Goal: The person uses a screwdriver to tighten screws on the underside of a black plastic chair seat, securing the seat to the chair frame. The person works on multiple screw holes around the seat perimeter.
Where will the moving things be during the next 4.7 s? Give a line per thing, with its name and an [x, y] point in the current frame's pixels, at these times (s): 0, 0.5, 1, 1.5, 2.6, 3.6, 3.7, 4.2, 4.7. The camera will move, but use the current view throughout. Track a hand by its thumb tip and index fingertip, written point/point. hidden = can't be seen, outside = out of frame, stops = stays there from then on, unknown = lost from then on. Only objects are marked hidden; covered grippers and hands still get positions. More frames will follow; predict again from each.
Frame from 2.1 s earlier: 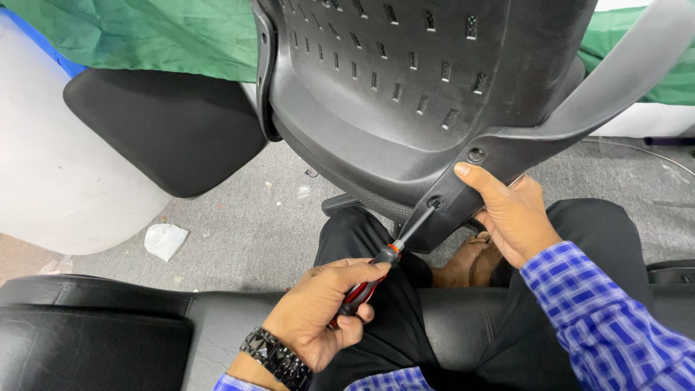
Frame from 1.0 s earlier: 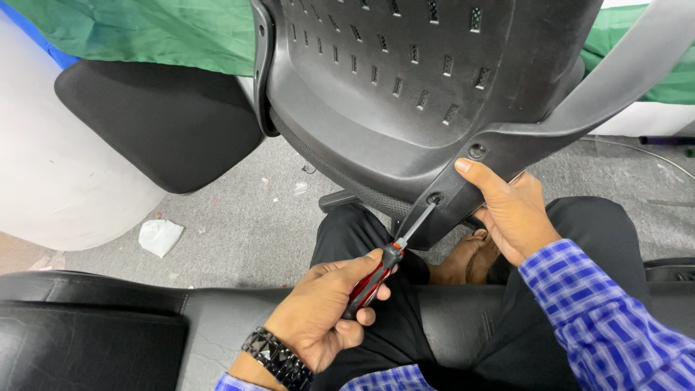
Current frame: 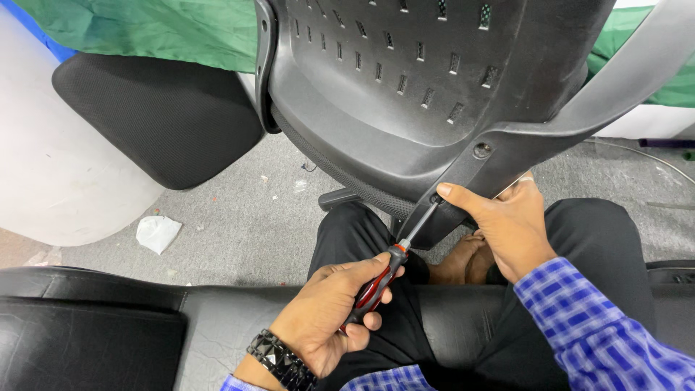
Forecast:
red and black screwdriver: [390, 262] [390, 264] [388, 261] [388, 260] [386, 254] [386, 251] stops
left hand: [382, 255]/[397, 278] [379, 256]/[389, 282] [381, 255]/[389, 276] [374, 251]/[392, 273] [382, 254]/[382, 264] [366, 242]/[376, 270] [360, 248]/[383, 271] [371, 232]/[392, 263] [362, 232]/[380, 261]
right hand: [448, 188]/[474, 161] [453, 188]/[496, 167] [439, 204]/[573, 120] [440, 205]/[551, 111] [439, 200]/[561, 107] [439, 198]/[558, 105] [439, 197]/[558, 106] [443, 193]/[559, 104] [442, 190]/[557, 101]

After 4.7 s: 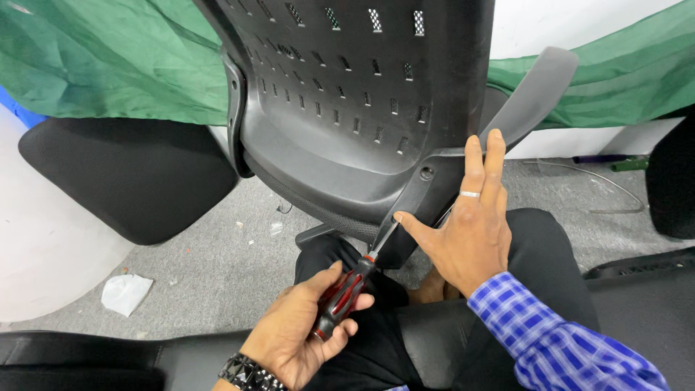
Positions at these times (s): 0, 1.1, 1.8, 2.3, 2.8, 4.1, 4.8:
red and black screwdriver: [359, 274] [360, 268] [365, 267] [368, 261] [362, 263] [355, 267] [357, 273]
left hand: [334, 262]/[353, 288] [336, 263]/[354, 276] [359, 272]/[363, 271] [366, 264]/[357, 279] [364, 273]/[354, 264] [348, 262]/[346, 296] [353, 275]/[355, 290]
right hand: [401, 218]/[478, 139] [405, 218]/[479, 139] [408, 218]/[480, 140] [406, 218]/[480, 134] [405, 219]/[478, 141] [402, 223]/[431, 154] [404, 222]/[434, 156]

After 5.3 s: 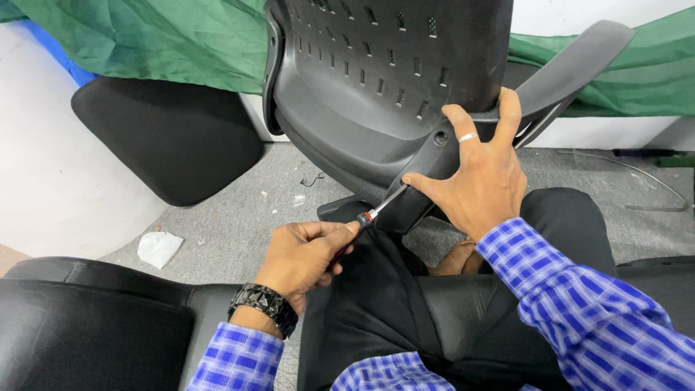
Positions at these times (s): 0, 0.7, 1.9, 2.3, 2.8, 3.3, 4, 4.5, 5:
left hand: [354, 226]/[354, 243] [343, 230]/[352, 251] [347, 243]/[349, 246] [335, 233]/[344, 256] [335, 219]/[332, 242] [351, 241]/[343, 243] [355, 231]/[346, 250] [349, 234]/[351, 244] [351, 240]/[350, 242]

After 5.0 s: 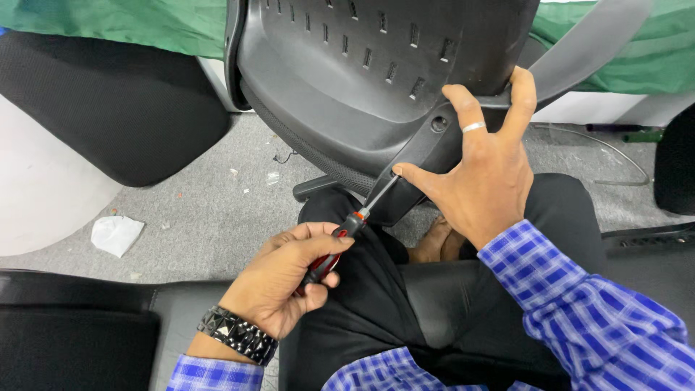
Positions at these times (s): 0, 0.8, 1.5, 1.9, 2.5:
left hand: [342, 237]/[341, 238] [329, 220]/[352, 246] [326, 224]/[347, 238] [325, 212]/[349, 245] [333, 213]/[347, 244]

